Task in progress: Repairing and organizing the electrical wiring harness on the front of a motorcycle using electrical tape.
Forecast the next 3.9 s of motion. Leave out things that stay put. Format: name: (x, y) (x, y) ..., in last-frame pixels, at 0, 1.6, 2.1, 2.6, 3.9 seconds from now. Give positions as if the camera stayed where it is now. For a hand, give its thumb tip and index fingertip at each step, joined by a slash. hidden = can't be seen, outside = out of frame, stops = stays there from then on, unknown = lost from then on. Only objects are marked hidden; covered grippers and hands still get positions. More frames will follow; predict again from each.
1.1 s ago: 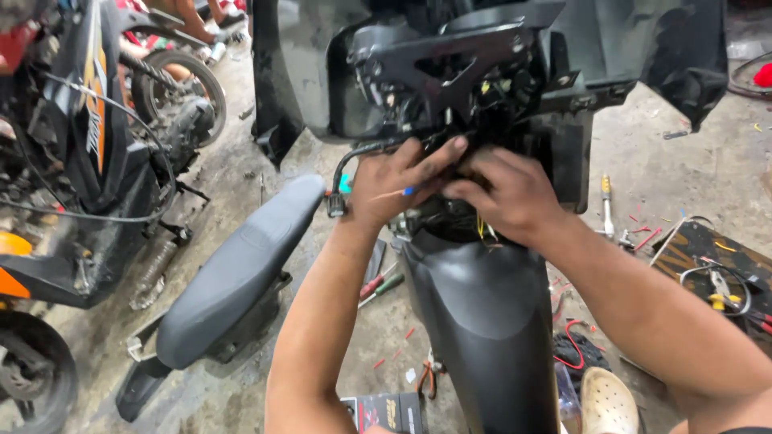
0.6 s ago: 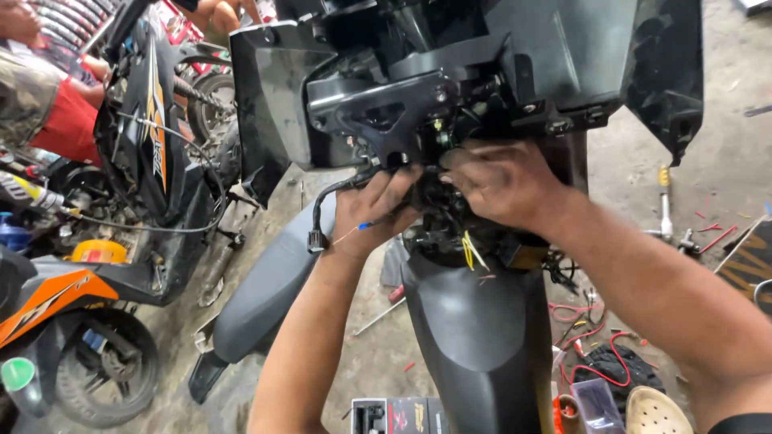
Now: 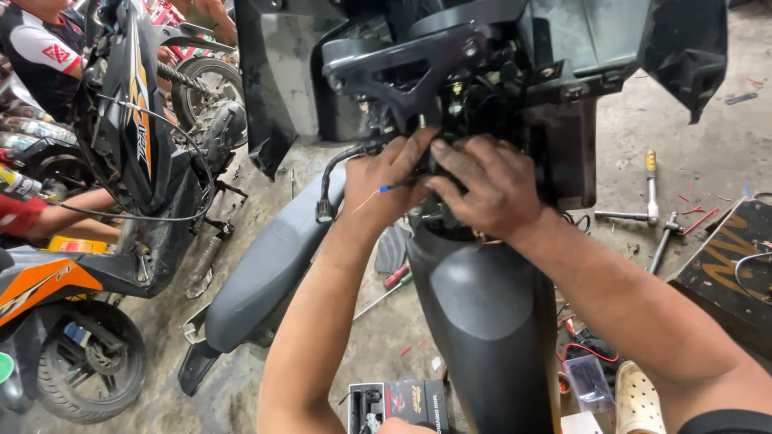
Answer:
black wiring harness with blue-tipped wire: (422, 172) (437, 163) (430, 155) (439, 167) (434, 158)
left hand: (444, 175)/(437, 131) (435, 183)/(423, 146) (443, 169)/(435, 126) (449, 174)/(422, 167) (421, 159)/(396, 169)
right hand: (430, 178)/(433, 143) (460, 162)/(463, 138) (434, 159)/(481, 139) unknown

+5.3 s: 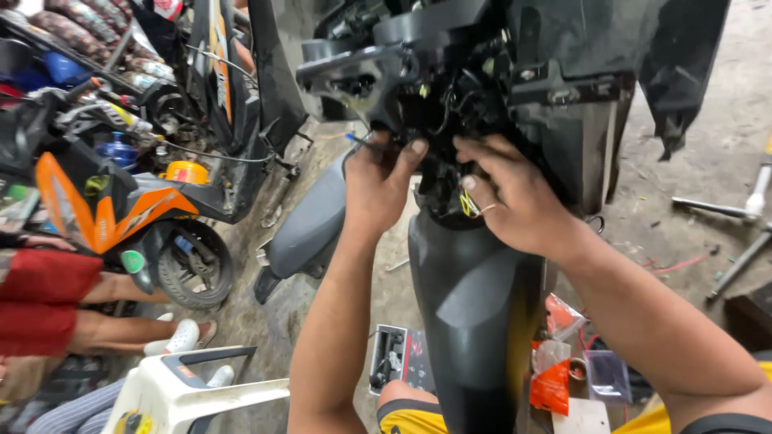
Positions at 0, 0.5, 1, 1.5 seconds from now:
black wiring harness with blue-tipped wire: (432, 149) (420, 148) (416, 168) (431, 155)
left hand: (420, 144)/(408, 155) (419, 151)/(406, 159) (434, 180)/(396, 162) (449, 178)/(419, 136)
right hand: (470, 174)/(453, 145) (454, 163)/(442, 137) (457, 119)/(460, 133) (458, 121)/(453, 135)

